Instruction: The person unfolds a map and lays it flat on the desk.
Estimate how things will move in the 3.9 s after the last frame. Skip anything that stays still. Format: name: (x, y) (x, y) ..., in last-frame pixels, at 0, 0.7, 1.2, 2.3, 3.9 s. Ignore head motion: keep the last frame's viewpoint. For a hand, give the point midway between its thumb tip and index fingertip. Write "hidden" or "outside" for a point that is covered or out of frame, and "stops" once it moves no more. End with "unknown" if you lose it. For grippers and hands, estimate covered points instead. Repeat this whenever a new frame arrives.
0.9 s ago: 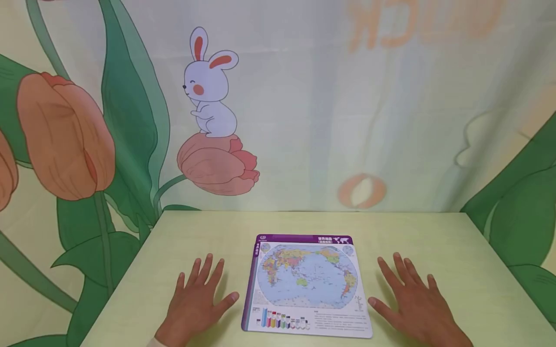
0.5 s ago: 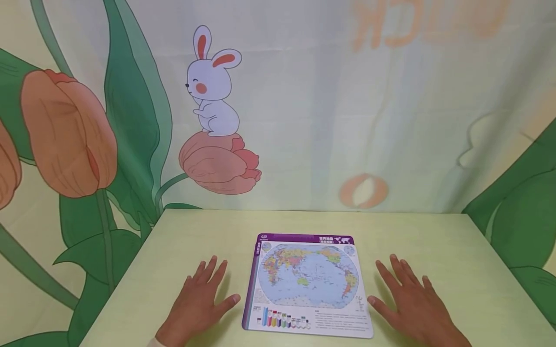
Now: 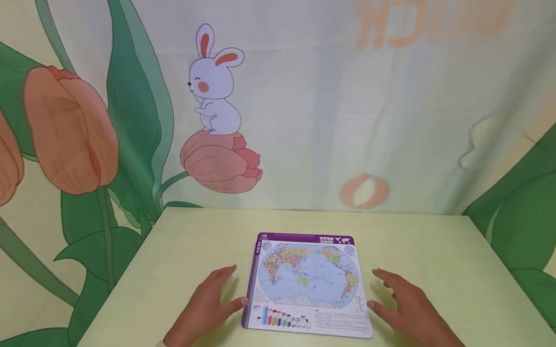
left hand: (245, 274) (256, 302) (254, 303) (258, 319) unknown
right hand: (362, 279) (351, 307) (352, 313) (354, 293) (353, 269)

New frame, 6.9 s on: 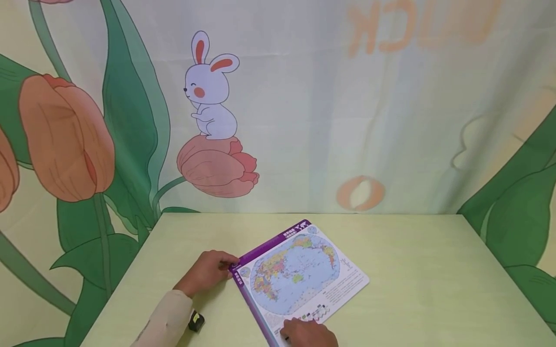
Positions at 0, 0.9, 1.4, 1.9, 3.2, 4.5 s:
left hand: (240, 260) (239, 274) (239, 284) (246, 300) stops
right hand: (279, 336) (293, 332) (304, 322) (323, 312) (293, 307) (266, 305)

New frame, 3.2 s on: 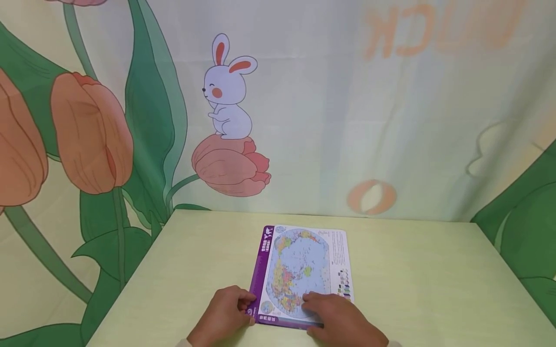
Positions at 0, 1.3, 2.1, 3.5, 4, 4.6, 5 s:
right hand: (301, 307) (274, 305) (274, 305) (291, 319) (308, 317) (318, 322) (329, 304)

